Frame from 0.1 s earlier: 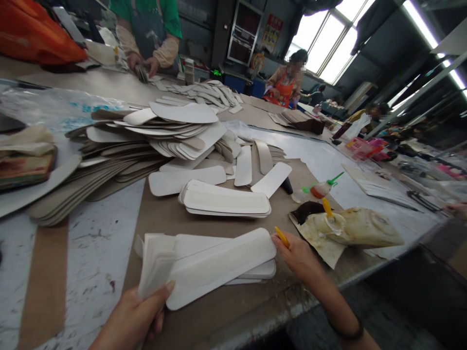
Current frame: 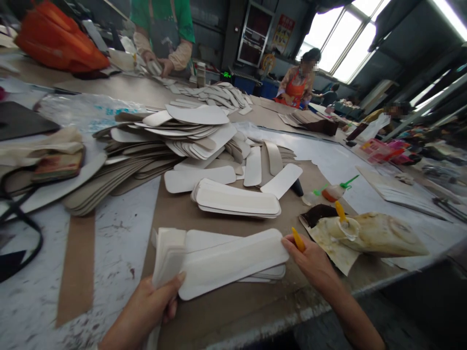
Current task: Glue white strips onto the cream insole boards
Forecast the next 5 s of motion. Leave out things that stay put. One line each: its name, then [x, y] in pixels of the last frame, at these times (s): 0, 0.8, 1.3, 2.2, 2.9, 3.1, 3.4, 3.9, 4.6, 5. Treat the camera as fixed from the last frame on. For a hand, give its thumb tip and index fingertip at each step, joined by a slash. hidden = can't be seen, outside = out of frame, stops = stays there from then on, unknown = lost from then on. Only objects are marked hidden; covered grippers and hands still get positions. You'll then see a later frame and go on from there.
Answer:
yellow glue brush: [298, 240] [302, 280] [311, 215] [230, 275] [278, 265] [293, 264] [289, 268] [260, 283] [248, 289] [293, 270]
bundle of white strips: [167, 262] [149, 285] [145, 245] [161, 275] [166, 269] [167, 268] [163, 269] [164, 271] [160, 271] [157, 273]
cream insole board: [233, 263] [235, 274] [241, 198] stops
cream insole board: [208, 240] [208, 240] [208, 240] [208, 240] [222, 275] [222, 272] [219, 272] [222, 271] stops
white strip: [233, 263] [235, 274] [241, 198] stops
left hand: [188, 269]/[171, 313] [174, 282]/[166, 298] [178, 246]/[172, 250] [183, 282]/[175, 305] [182, 287]/[179, 305] [182, 285]/[177, 312] [182, 286]/[177, 307] [183, 285]/[167, 332] [182, 283]/[169, 327] [181, 282]/[169, 326]
right hand: [285, 240]/[286, 247] [286, 264]/[289, 275] [293, 205]/[295, 212] [227, 269]/[226, 266] [267, 261]/[269, 259] [283, 259]/[284, 257] [279, 266]/[276, 258] [257, 282]/[249, 270] [241, 284]/[237, 276] [278, 267]/[279, 260]

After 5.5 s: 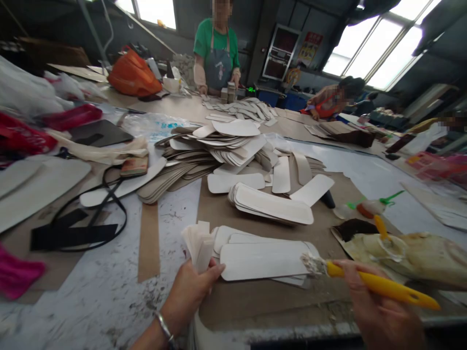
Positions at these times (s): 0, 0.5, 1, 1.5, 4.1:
yellow glue brush: [365, 280] [263, 273] [270, 276] [269, 275] [277, 275]
bundle of white strips: [200, 251] [228, 278] [231, 281] [224, 277] [203, 255]
white strip: hidden hidden [242, 279] [247, 273] [272, 295]
left hand: [225, 264]/[217, 273] [253, 299]/[253, 310] [254, 293]/[257, 314] [250, 280]/[246, 285] [220, 256]/[212, 278]
right hand: [345, 266]/[338, 261] [236, 279]/[246, 288] [250, 277]/[254, 289] [249, 276]/[249, 291] [264, 278]/[272, 290]

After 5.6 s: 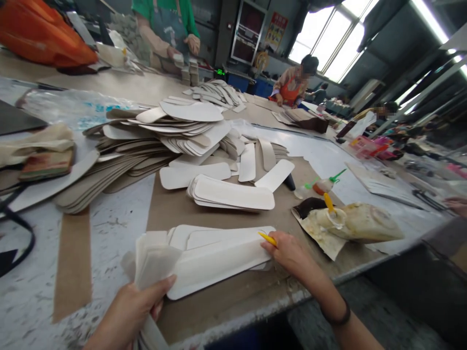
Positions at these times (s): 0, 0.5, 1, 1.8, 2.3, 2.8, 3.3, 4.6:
yellow glue brush: [269, 239] [265, 236] [280, 233] [292, 277] [299, 228] [285, 193] [263, 206] [148, 213]
bundle of white strips: [152, 268] [155, 265] [157, 265] [142, 287] [161, 213] [182, 178] [200, 205] [110, 239]
cream insole board: [220, 264] [219, 263] [223, 262] [225, 274] [234, 218] [238, 189] [244, 190] [241, 196]
white strip: [220, 262] [219, 262] [223, 262] [225, 274] [234, 218] [238, 189] [244, 190] [241, 196]
left hand: [177, 273]/[155, 313] [178, 272]/[154, 312] [178, 272]/[156, 313] [170, 287]/[150, 310] [187, 216]/[169, 238] [203, 181]/[196, 186] [220, 223]/[202, 243] [130, 232]/[131, 257]
right hand: [265, 242]/[268, 245] [263, 240]/[267, 243] [276, 233]/[277, 240] [275, 258]/[280, 267] [280, 216]/[287, 232] [277, 192]/[283, 204] [222, 211]/[220, 221] [237, 205]/[235, 189]

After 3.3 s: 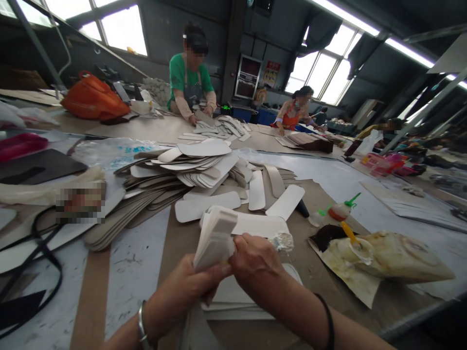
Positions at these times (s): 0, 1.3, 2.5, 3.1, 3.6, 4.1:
yellow glue brush: [276, 243] [164, 251] hidden hidden [162, 248] [163, 220]
bundle of white strips: [214, 245] [127, 281] hidden hidden [123, 277] [134, 243]
cream insole board: [255, 226] [252, 226] [240, 229] hidden hidden hidden
white strip: [255, 226] [252, 226] [240, 229] hidden hidden hidden
stack of cream insole boards: [254, 229] [248, 229] [243, 235] [235, 244] [240, 222] [259, 216]
left hand: [234, 267]/[217, 289] [146, 273]/[145, 302] unknown
right hand: [235, 249]/[233, 261] [248, 237]/[245, 218] [243, 251]/[246, 221] [239, 258]/[242, 227] [249, 232]/[251, 217] [263, 224]/[257, 212]

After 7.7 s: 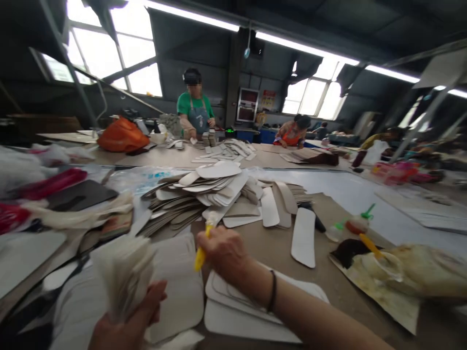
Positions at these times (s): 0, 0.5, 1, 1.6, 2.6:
yellow glue brush: [204, 243] [301, 282] [238, 271] [270, 247] [333, 287]
bundle of white strips: hidden [199, 258] [199, 295] [210, 265] hidden
grey-backed insole board: hidden [241, 273] [220, 254] [250, 230] [285, 263]
right hand: [204, 245]/[201, 246] [287, 284]/[287, 271] [240, 277]/[233, 272] [276, 252]/[264, 240] [326, 283]/[316, 271]

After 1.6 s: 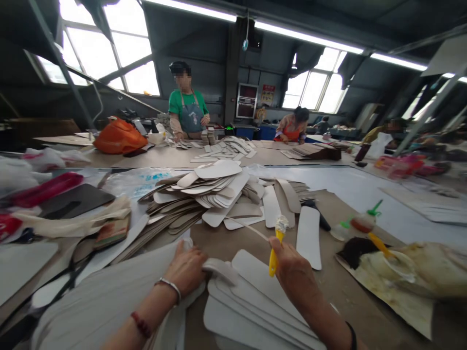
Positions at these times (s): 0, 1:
yellow glue brush: [276, 249] [346, 294]
grey-backed insole board: [254, 231] [293, 267]
right hand: [283, 254]/[269, 242] [338, 289]/[326, 275]

